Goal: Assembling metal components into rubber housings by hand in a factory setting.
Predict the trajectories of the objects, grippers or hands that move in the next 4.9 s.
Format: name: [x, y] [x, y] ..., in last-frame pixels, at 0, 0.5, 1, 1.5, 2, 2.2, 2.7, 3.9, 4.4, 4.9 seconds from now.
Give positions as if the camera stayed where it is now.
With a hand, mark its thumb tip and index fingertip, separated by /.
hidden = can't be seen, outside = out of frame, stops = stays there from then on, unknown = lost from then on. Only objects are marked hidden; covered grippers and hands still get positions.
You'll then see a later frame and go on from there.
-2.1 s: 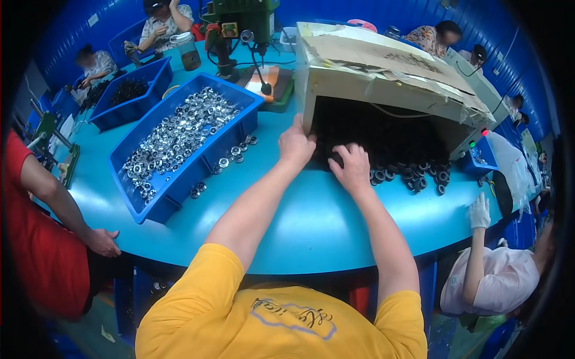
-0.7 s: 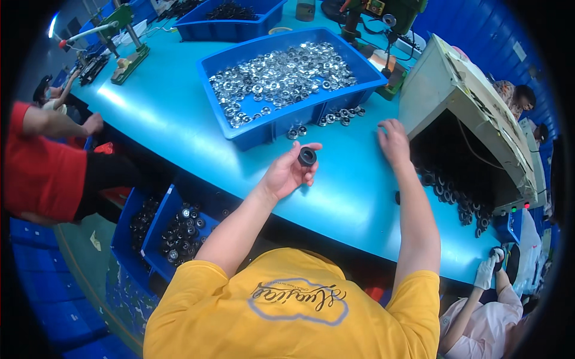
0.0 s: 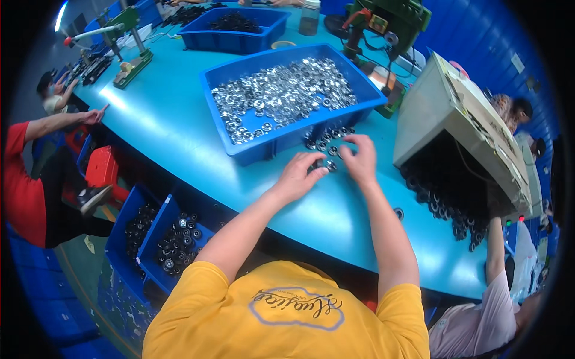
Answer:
black rubber ring: [318, 163] [299, 181] [298, 181] [300, 188] [299, 192] [299, 191] [300, 190] [298, 190] [297, 187] [326, 194]
handful of chrome hubs: hidden hidden [257, 101] [264, 95] [349, 147] [348, 157] [356, 155] [356, 155] hidden hidden
handful of chrome hubs: hidden hidden hidden hidden hidden hidden [328, 78] [371, 110] [349, 145] [357, 147]
left hand: [324, 173]/[323, 159] [302, 197]/[310, 180] [301, 198]/[309, 176] [301, 200]/[303, 178] [299, 204]/[303, 185] [300, 202]/[307, 183] [301, 205]/[309, 181] [298, 204]/[306, 191] [296, 199]/[303, 187] [325, 200]/[334, 186]
right hand: [343, 147]/[347, 141] [286, 105]/[292, 74] [258, 121]/[253, 100] [269, 109]/[265, 99] [343, 157]/[348, 143] [341, 167]/[349, 149] [320, 86]/[327, 66] [358, 114]/[361, 109] [341, 150]/[345, 136] [373, 182]/[382, 168]

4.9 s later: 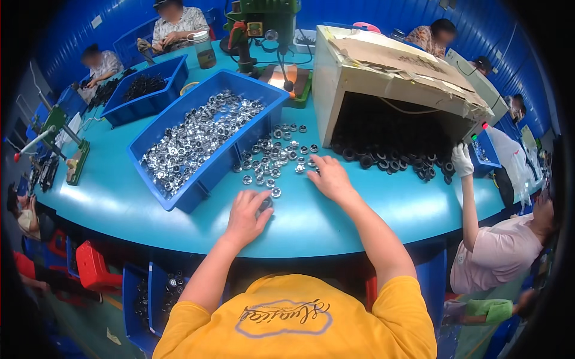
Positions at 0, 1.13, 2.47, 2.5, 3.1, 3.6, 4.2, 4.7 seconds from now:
black rubber ring: [265, 205] [298, 188] [291, 174] [292, 174] [294, 178] [296, 178] [294, 180] [279, 171]
black rubber ring: hidden [346, 191] hidden hidden [323, 175] [323, 175] [323, 175] hidden
left hand: [268, 210]/[269, 194] [287, 183]/[301, 175] [286, 177]/[286, 166] [289, 179]/[285, 167] [302, 191]/[286, 174] [303, 192]/[292, 174] [300, 189]/[293, 173] [263, 166]/[286, 163]
right hand: [310, 173]/[313, 156] [340, 196]/[345, 182] [297, 176]/[295, 168] [297, 177]/[296, 168] [306, 172]/[294, 179] [306, 171]/[295, 179] [305, 170]/[296, 182] [309, 171]/[311, 160]

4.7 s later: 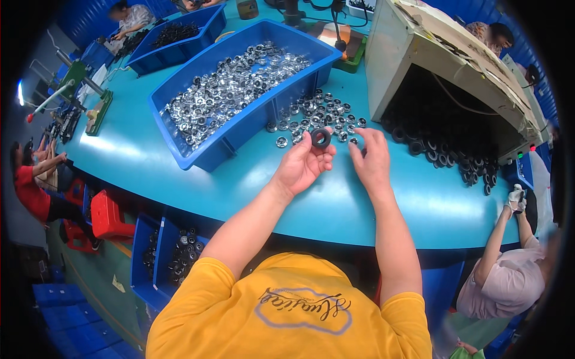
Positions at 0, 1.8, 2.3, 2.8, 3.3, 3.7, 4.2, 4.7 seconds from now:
black rubber ring: [321, 138] [335, 146] [316, 136] [326, 143] [327, 144] [328, 146] [325, 145] [324, 146]
chrome metal hub: hidden hidden [356, 143] [345, 144] [344, 140] [333, 146] [324, 149] [324, 148]
left hand: [303, 130]/[330, 131] [334, 156]/[334, 153] [305, 137]/[319, 133] [312, 137]/[327, 129] [312, 138]/[328, 130] [315, 140]/[331, 133] [326, 148]/[330, 136] [326, 149]/[330, 138]
right hand: [354, 145]/[358, 133] [338, 151]/[340, 153] [353, 141]/[350, 126] [339, 156]/[345, 135] [342, 151]/[347, 130] [331, 160]/[337, 141] [333, 155]/[333, 139] [330, 157]/[330, 143]

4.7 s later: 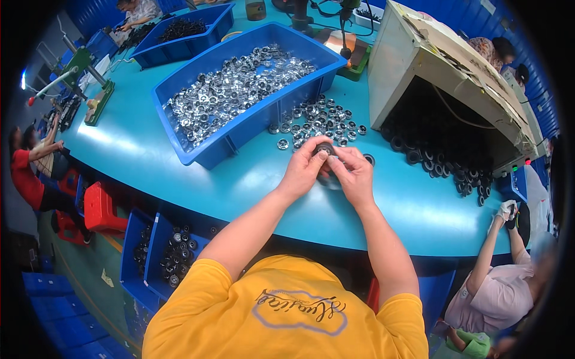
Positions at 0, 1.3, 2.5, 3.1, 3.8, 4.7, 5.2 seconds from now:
black rubber ring: [324, 151] [332, 158] [332, 158] [334, 155] [315, 164] hidden hidden
black rubber ring: [368, 161] [368, 161] [368, 161] [368, 161] [368, 161] [325, 161] [309, 166]
chrome metal hub: [324, 153] hidden [333, 158] [334, 155] [315, 163] hidden hidden
left hand: [327, 153]/[331, 143] [335, 171]/[336, 141] [337, 171]/[338, 146] [336, 166]/[340, 142] [314, 177]/[314, 154] [294, 191]/[301, 172] [294, 164]/[315, 154]
right hand: [330, 162]/[330, 148] [336, 155]/[335, 148] [343, 150]/[338, 143] [344, 149]/[339, 142] [376, 137]/[371, 134] [326, 176]/[334, 143] [333, 159]/[335, 143]

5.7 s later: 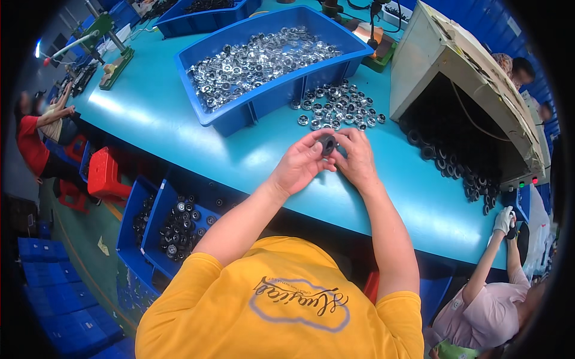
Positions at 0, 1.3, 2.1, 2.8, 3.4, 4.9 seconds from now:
chrome metal hub: hidden [349, 138] [331, 152] [330, 152] [328, 150] [321, 152]
left hand: [320, 146]/[331, 132] [332, 160]/[326, 134] [331, 163]/[330, 135] [336, 163]/[334, 136] [331, 155]/[332, 135] [326, 152]/[329, 139]
right hand: [333, 152]/[334, 137] [346, 142]/[345, 133] [332, 157]/[335, 147] [334, 154]/[336, 148] [335, 153]/[333, 146] [332, 155]/[332, 138]

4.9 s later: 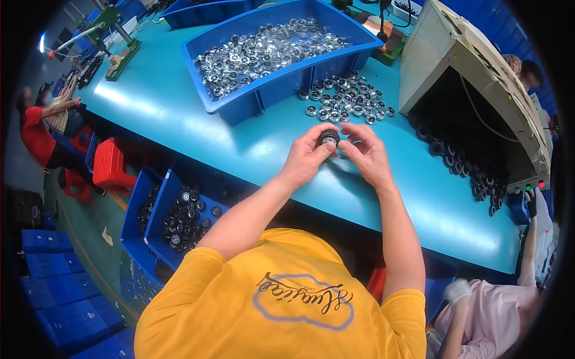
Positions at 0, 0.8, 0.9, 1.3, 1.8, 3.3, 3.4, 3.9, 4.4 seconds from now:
left hand: [334, 143]/[337, 130] [332, 141]/[332, 131] [332, 137]/[335, 128] [328, 136]/[335, 127] [342, 154]/[341, 126] [314, 126]/[334, 146] [313, 126]/[334, 146] [339, 154]/[333, 129] [340, 158]/[336, 131]
right hand: [340, 147]/[340, 129] [334, 147]/[332, 139] [336, 145]/[334, 137] [339, 141]/[336, 132] [345, 137]/[339, 133] stops

